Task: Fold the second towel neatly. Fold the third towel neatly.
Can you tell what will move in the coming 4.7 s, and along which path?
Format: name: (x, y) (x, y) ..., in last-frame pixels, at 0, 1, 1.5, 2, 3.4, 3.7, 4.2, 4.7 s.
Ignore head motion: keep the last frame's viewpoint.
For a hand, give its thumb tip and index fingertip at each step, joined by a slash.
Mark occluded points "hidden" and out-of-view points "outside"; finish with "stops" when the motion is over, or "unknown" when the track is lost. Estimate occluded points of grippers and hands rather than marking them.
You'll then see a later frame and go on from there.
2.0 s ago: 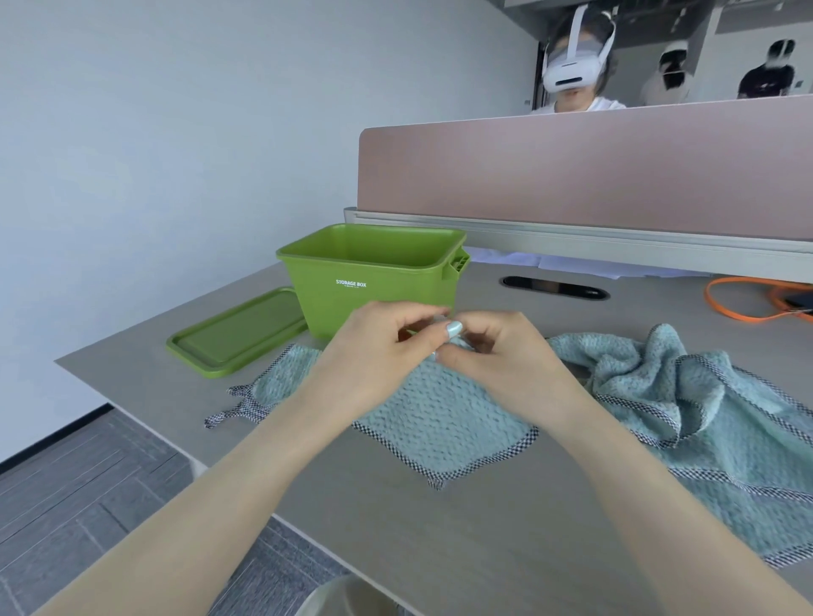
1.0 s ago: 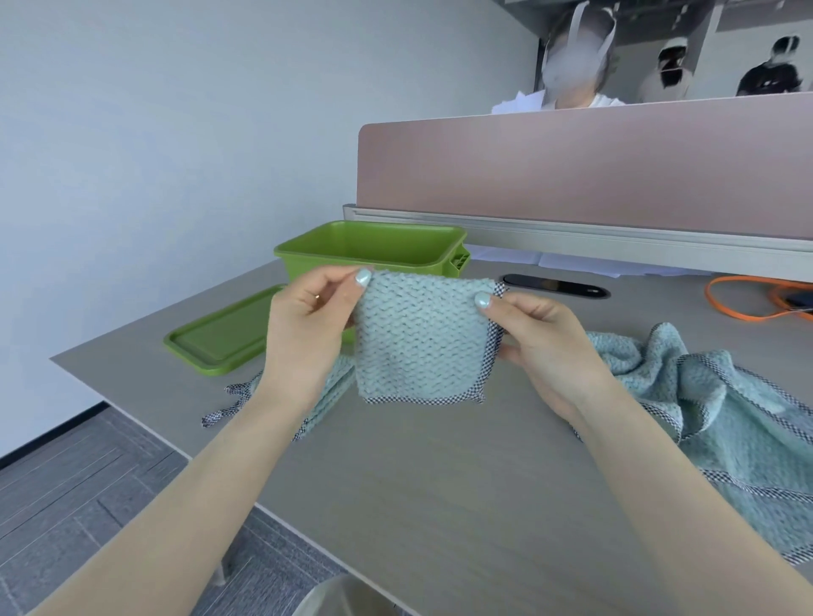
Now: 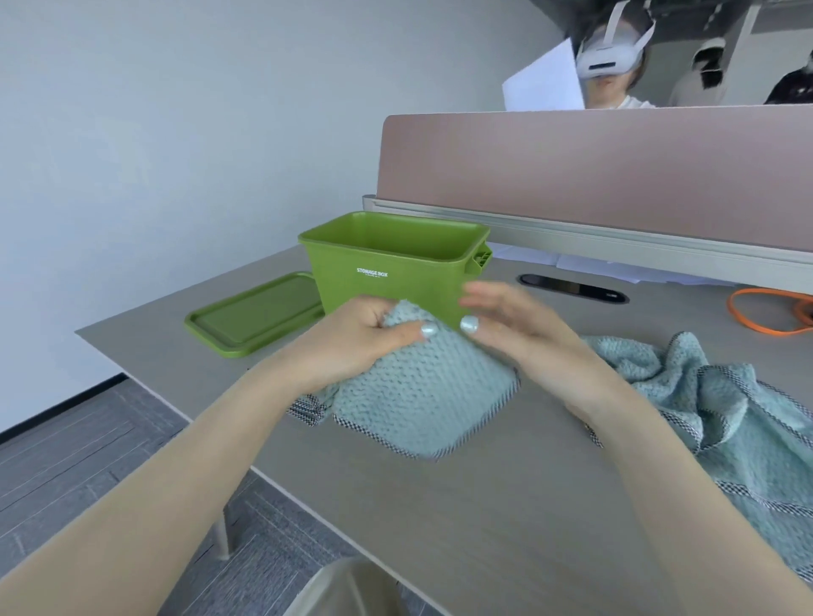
teal towel with checkered trim: (426, 387) (324, 328) (314, 359) (343, 372) (324, 366) stops
teal towel with checkered trim: (686, 387) (686, 387) (686, 387) (686, 387) (611, 381) (585, 377) (533, 423) (528, 412)
left hand: (434, 324)/(436, 339) (304, 336)/(310, 318) (258, 345)/(284, 325) (359, 365)/(344, 334) (588, 440)/(560, 361) (545, 398)/(544, 394) (507, 361)/(530, 386) (410, 327)/(457, 340)
right hand: (456, 324)/(451, 289) (342, 336)/(371, 300) (300, 392)/(354, 340) (350, 401)/(366, 365) (638, 354)/(643, 391) (581, 366)/(584, 372) (568, 416)/(551, 407) (623, 401)/(616, 407)

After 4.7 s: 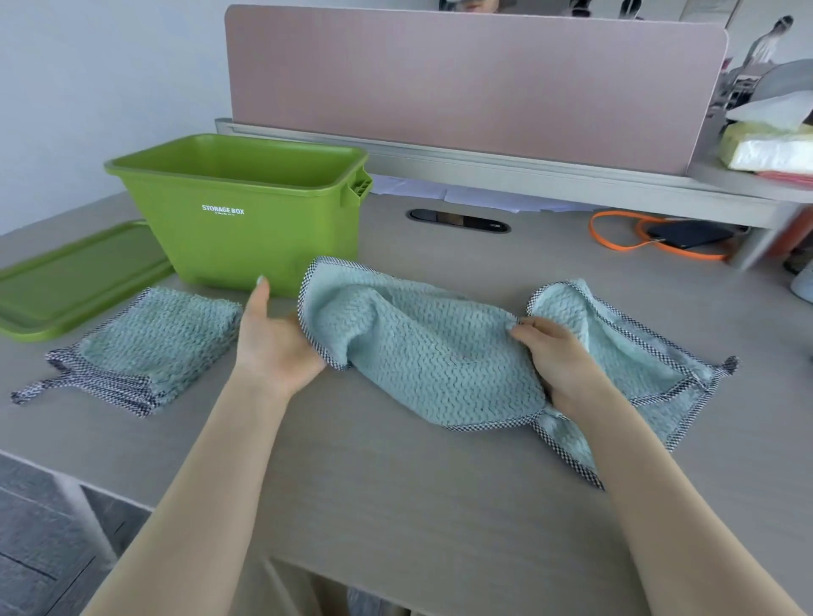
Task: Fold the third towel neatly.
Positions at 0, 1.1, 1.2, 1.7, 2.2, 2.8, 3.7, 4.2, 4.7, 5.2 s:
teal towel with checkered trim: (426, 349) (452, 362) (453, 361) (448, 363) (426, 353) (365, 339) (380, 305) (369, 315) (353, 308) (340, 303)
left hand: (277, 275)/(338, 284) (363, 343)/(370, 309) (362, 343)/(374, 316) (349, 343)/(369, 305) (302, 298)/(312, 291) (348, 195)/(380, 186) (381, 272)/(389, 267) (296, 213)/(351, 244) (288, 255)/(313, 274) (288, 237)/(292, 259)
right hand: (505, 324)/(500, 332) (544, 310)/(535, 291) (547, 311)/(540, 290) (532, 323)/(526, 301) (518, 312)/(519, 299) (432, 257)/(436, 229) (415, 181)/(400, 186) (387, 232)/(374, 241) (388, 245)/(385, 208) (378, 271)/(366, 255)

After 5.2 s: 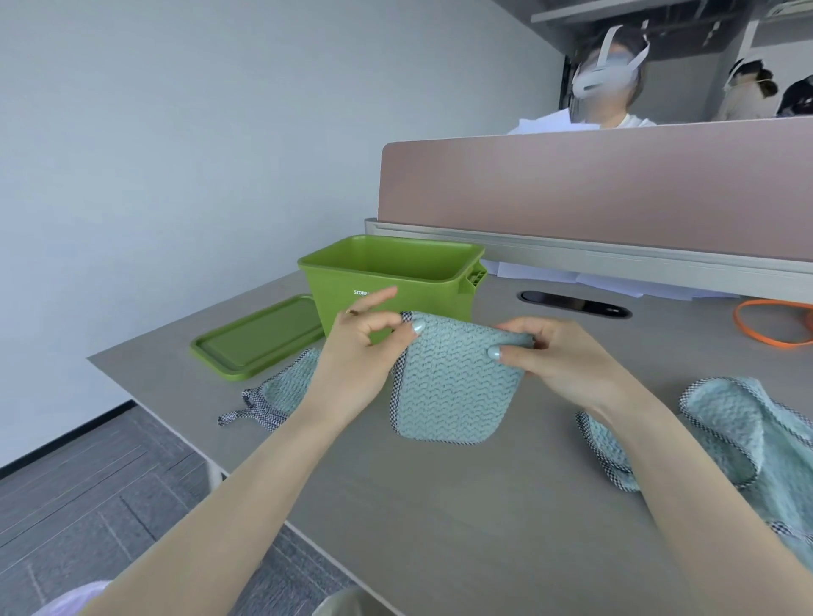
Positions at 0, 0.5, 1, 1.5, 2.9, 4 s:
teal towel with checkered trim: (455, 378) (471, 376) (429, 366) (427, 375) (458, 370) (441, 379)
left hand: (419, 322)/(421, 340) (435, 313)/(440, 320) (394, 329)/(401, 332) (397, 322)/(408, 335) (410, 331)/(422, 341) (402, 353)/(419, 333)
right hand: (489, 353)/(479, 339) (501, 321)/(491, 326) (454, 355)/(463, 355) (466, 348)/(448, 354) (500, 320)/(480, 330) (478, 324)/(463, 343)

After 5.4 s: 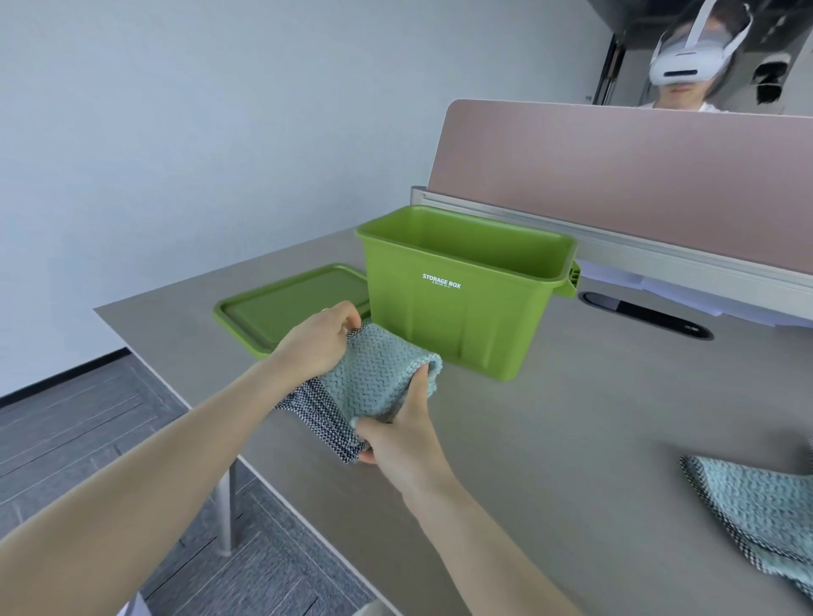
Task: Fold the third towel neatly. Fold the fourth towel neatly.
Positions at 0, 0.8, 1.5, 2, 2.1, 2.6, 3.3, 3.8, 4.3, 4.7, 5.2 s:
teal towel with checkered trim: (379, 375) (419, 389) (460, 432) (467, 420) stops
teal towel with checkered trim: (760, 502) (760, 502) (760, 502) (806, 502) (692, 472) (608, 436) (626, 464) (598, 471) (629, 517) (619, 476) (538, 481)
left hand: (340, 324)/(359, 323) (370, 354)/(394, 321) (486, 386)/(450, 338) (764, 507)/(737, 486) (753, 502)/(743, 503) (550, 410)/(568, 413) (598, 437)/(605, 423) (529, 377)/(534, 389) (597, 442)/(622, 383) (671, 368)/(637, 387) (520, 411)/(513, 365)
right hand: (358, 420)/(420, 354) (424, 408)/(442, 360) (647, 469)/(664, 421) (752, 464)/(732, 471) (739, 449)/(724, 453) (775, 468)/(773, 443) (749, 509)/(753, 430) (804, 499)/outside outside/(805, 485) outside (649, 547)/(654, 527)

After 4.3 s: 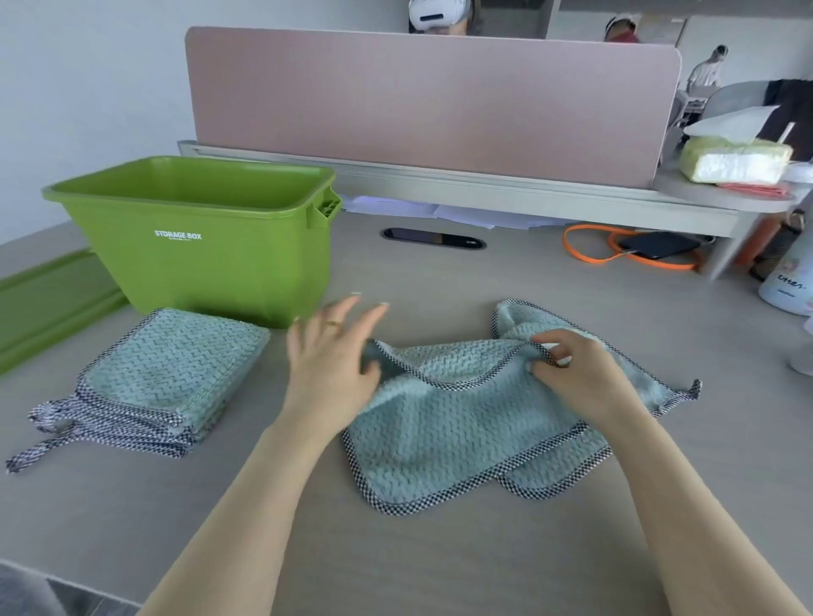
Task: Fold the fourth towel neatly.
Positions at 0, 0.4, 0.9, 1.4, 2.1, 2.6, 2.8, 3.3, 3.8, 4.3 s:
teal towel with checkered trim: (445, 413) (437, 383) (362, 424) (361, 422) (348, 373) (330, 375) (369, 324) (323, 294) (360, 306) (303, 293)
left hand: (374, 357)/(383, 297) (414, 272)/(394, 298) (286, 350)/(286, 308) (279, 350)/(309, 334) (277, 215)/(282, 210) (363, 152)/(371, 160) (316, 171)/(326, 175) (288, 152)/(317, 199) (332, 178)/(292, 237) (295, 82)/(298, 186)
right hand: (530, 360)/(527, 340) (547, 322)/(558, 312) (408, 430)/(413, 412) (418, 417)/(414, 398) (446, 336)/(452, 330) (352, 255)/(333, 261) (402, 226)/(390, 227) (367, 185)/(348, 186) (367, 155)/(359, 156) (376, 140)/(334, 164)

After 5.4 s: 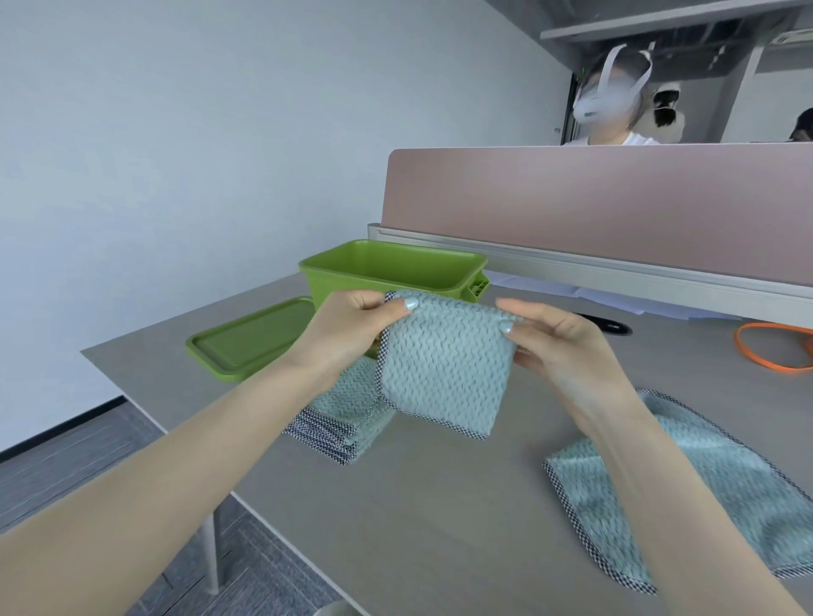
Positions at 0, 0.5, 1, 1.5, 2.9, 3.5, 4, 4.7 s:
teal towel with checkered trim: (445, 363) (455, 352) (449, 338) (425, 350) (436, 363) (434, 364) (438, 381) (410, 377)
left hand: (418, 296)/(397, 332) (421, 278)/(421, 295) (413, 304)/(430, 281) (399, 327)/(408, 334) (381, 338)/(395, 328) (332, 343)/(347, 320) (333, 350)/(345, 342) (330, 308)/(346, 289)
right hand: (497, 327)/(491, 298) (510, 303)/(516, 323) (471, 336)/(459, 333) (446, 339)/(461, 299) (494, 315)/(505, 329) (546, 315)/(526, 312) (566, 344)/(540, 337) (542, 369)/(506, 359)

